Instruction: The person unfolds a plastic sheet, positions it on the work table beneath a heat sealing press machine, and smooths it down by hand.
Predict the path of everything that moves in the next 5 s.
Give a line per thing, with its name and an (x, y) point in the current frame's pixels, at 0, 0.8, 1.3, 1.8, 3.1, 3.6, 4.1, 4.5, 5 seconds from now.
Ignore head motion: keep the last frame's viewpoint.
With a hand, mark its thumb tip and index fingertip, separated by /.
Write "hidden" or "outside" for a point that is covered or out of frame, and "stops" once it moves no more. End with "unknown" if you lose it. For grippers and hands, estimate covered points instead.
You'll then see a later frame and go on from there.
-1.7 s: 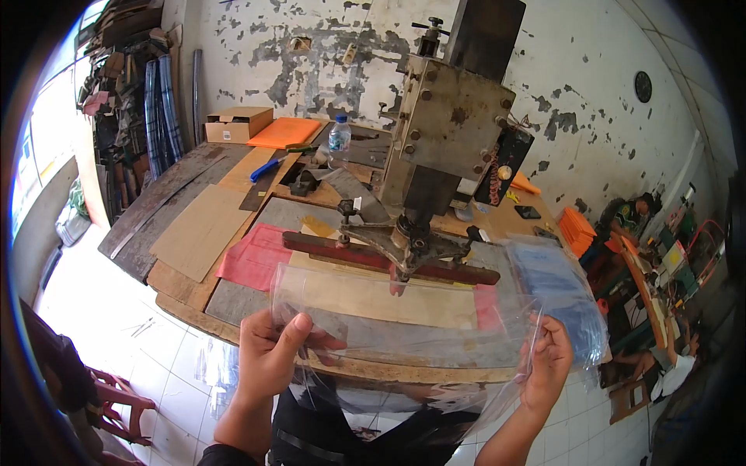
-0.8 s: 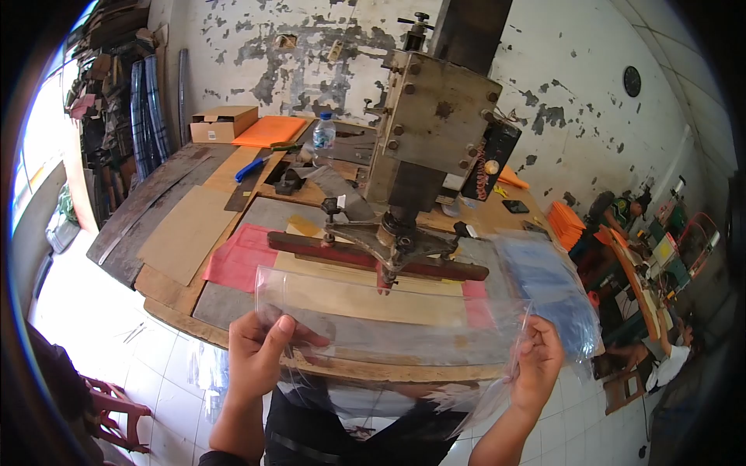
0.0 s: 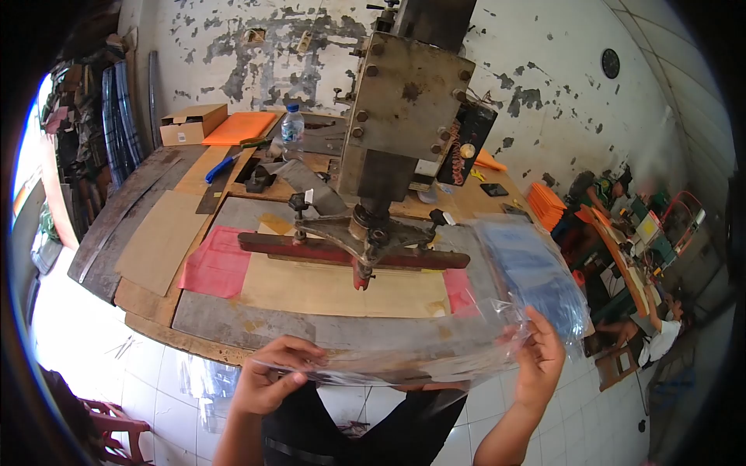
clear plastic sheet: (396, 355) (399, 396) (394, 390) (395, 395) (396, 389) (415, 386) (410, 390) (405, 396) (404, 400)
left hand: (306, 378)/(310, 374) (397, 416)/(400, 367) (377, 394)/(380, 334) (392, 383)/(386, 372) (336, 366)/(345, 356) (379, 396)/(374, 390) (375, 387)/(367, 374) (376, 377)/(384, 350) (385, 384)/(394, 356)
right hand: (512, 340)/(522, 311) (432, 383)/(424, 374) (444, 366)/(444, 358) (419, 404)/(427, 374) (381, 427)/(378, 403) (373, 384)/(380, 357) (372, 385)/(372, 365) (374, 397)/(373, 375) (377, 394)/(377, 372)

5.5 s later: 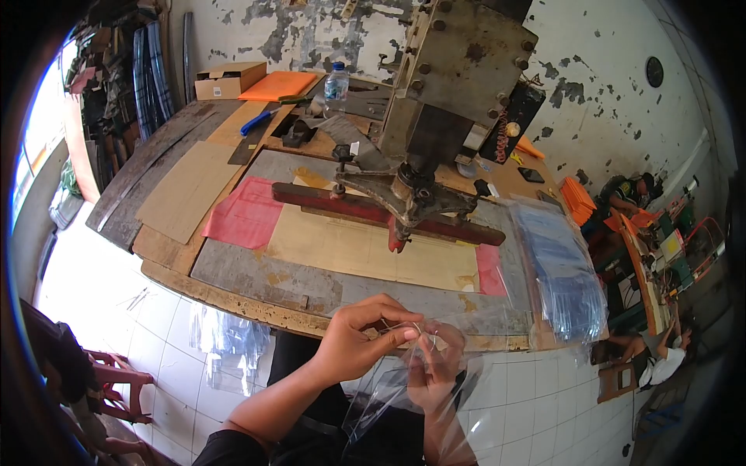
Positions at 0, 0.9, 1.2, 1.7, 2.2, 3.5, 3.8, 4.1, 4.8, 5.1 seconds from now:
clear plastic sheet: (431, 373) (436, 365) (438, 366) (440, 357) (434, 352) (529, 366) (525, 395) (525, 426) (451, 422) (393, 387)
left hand: (413, 335)/(418, 320) (404, 334)/(409, 312) (413, 338)/(412, 316) (396, 336)/(402, 327) (382, 322)/(386, 322) (470, 414)/(472, 387) outside/(534, 461) outside/(530, 459) (405, 416)/(395, 428) (325, 402)/(324, 407)
right hand: (407, 355)/(412, 337) (410, 341)/(411, 321) (401, 342)/(403, 326) (414, 349)/(437, 322) (415, 343)/(441, 313) (569, 425)/(559, 368) (533, 431)/(587, 376) (561, 450)/(568, 417) (517, 424)/(504, 412) outside

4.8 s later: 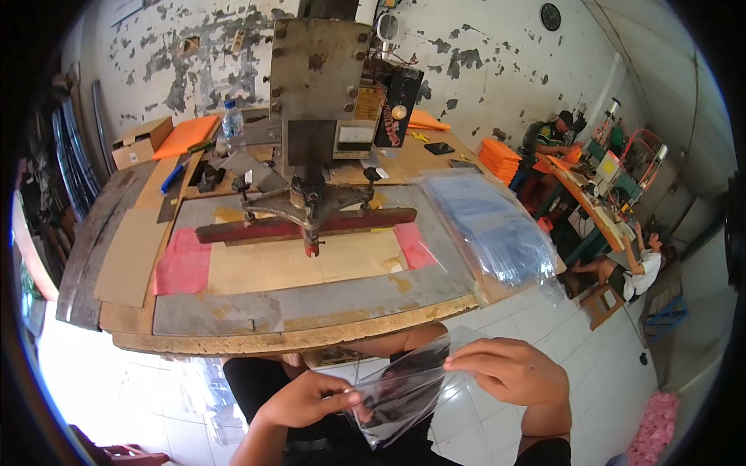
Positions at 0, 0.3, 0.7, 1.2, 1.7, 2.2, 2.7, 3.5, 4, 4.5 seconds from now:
clear plastic sheet: (406, 390) (351, 377) (350, 374) (335, 376) (365, 372) (362, 372) stops
left hand: (361, 397)/(362, 412) (294, 407)/(297, 413) (296, 401)/(296, 407) (273, 379)/(280, 393) (340, 378)/(349, 387) (347, 373)/(354, 370) (346, 373)/(354, 365) (351, 365)/(359, 354) (349, 362)/(356, 354) (352, 358)/(350, 357)
right hand: (474, 374)/(449, 366) (556, 439)/(556, 430) (578, 409)/(551, 427) (420, 399)/(404, 360) (387, 396)/(381, 367) (350, 382)/(349, 353) (355, 378)/(354, 353) (365, 365)/(365, 341) (362, 368)/(366, 340) (359, 363)/(362, 343)

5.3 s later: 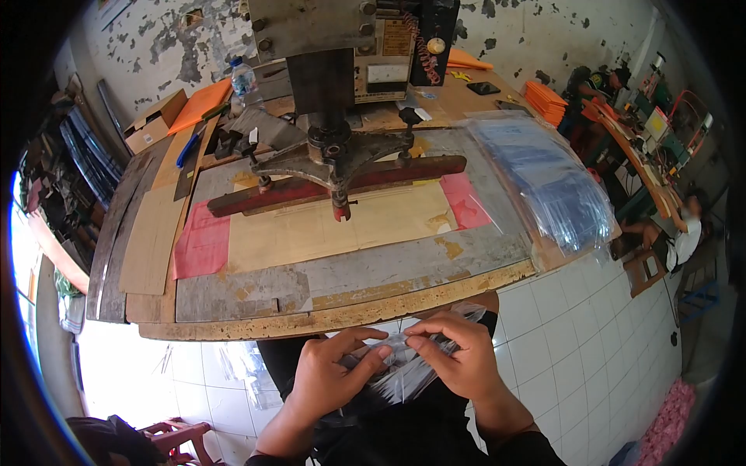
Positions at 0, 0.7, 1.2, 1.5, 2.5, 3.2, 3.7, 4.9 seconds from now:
clear plastic sheet: (406, 367) (408, 369) (404, 371) (406, 369) (401, 364) (402, 368) (398, 364) (378, 349)
left hand: (380, 350)/(377, 340) (379, 358)/(378, 352) (382, 358)/(383, 344) (379, 361)/(383, 343) (361, 350)/(366, 330) (362, 352)/(366, 331) (366, 348)/(368, 330) (325, 327)/(329, 315)
right hand: (412, 343)/(412, 333) (432, 329)/(423, 325) (416, 359)/(418, 326) (425, 347)/(423, 333) (436, 324)/(434, 315) (429, 335)/(429, 315) (415, 341)/(419, 317) (422, 347)/(419, 315)

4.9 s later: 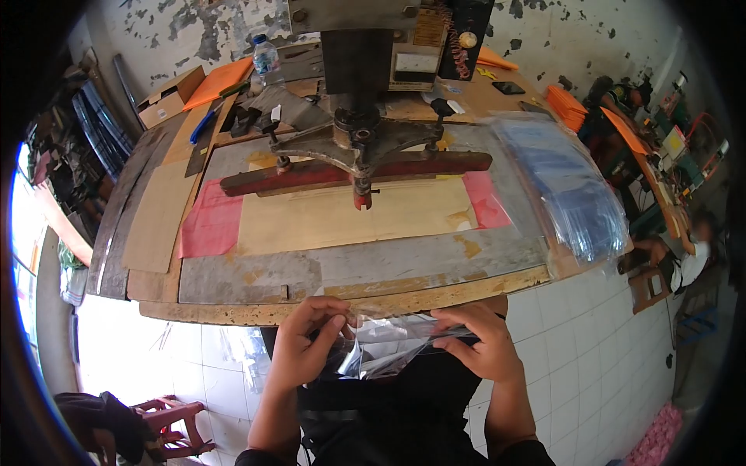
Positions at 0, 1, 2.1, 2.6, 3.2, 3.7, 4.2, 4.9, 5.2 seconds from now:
clear plastic sheet: (390, 346) (388, 362) (397, 365) (397, 366) (393, 365) (387, 378) (395, 378) (409, 372) (417, 368)
left hand: (337, 319)/(342, 307) (347, 340)/(352, 335) (376, 352)/(385, 341) (390, 347)/(390, 324) (385, 352)/(381, 350) (385, 366)/(381, 367) (387, 368)/(381, 363) (371, 393)/(361, 386) (356, 384)/(352, 376)
right hand: (435, 347)/(436, 314) (434, 353)/(434, 335) (440, 361)/(443, 340) (404, 363)/(405, 332) (399, 362)/(409, 332) (420, 354)/(407, 344) (410, 366)/(407, 351) (432, 343)/(434, 341) (470, 334)/(472, 331)

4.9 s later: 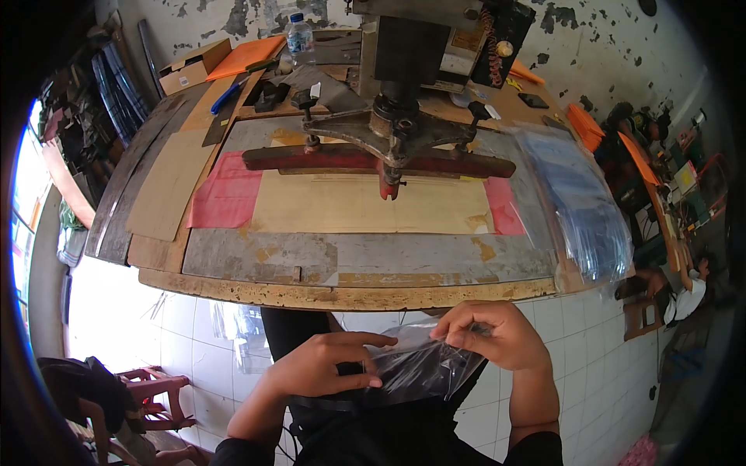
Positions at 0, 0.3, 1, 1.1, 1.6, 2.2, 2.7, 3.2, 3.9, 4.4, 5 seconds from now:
clear plastic sheet: (420, 367) (428, 363) (414, 367) (405, 365) (381, 363) (388, 362) (387, 355) (386, 356) (369, 368) (361, 366) (356, 361)
left hand: (378, 385)/(367, 377) (361, 375)/(357, 366) (333, 329)/(326, 307) (319, 304)/(296, 258) (306, 290)/(309, 250) (289, 283)/(287, 249) (268, 281)/(262, 245) (263, 280)/(254, 247) (232, 280)/(222, 247) (223, 277)/(213, 243) (224, 280)/(212, 247)
right hand: (448, 339)/(448, 338) (489, 333)/(489, 331) (545, 314)/(544, 308) (544, 303)/(543, 299) (506, 302)/(507, 301) (496, 302)/(498, 298) (492, 307)/(493, 305) (494, 309)/(494, 301) (453, 348)/(463, 325) (451, 328)/(457, 315) (447, 326)/(445, 313)

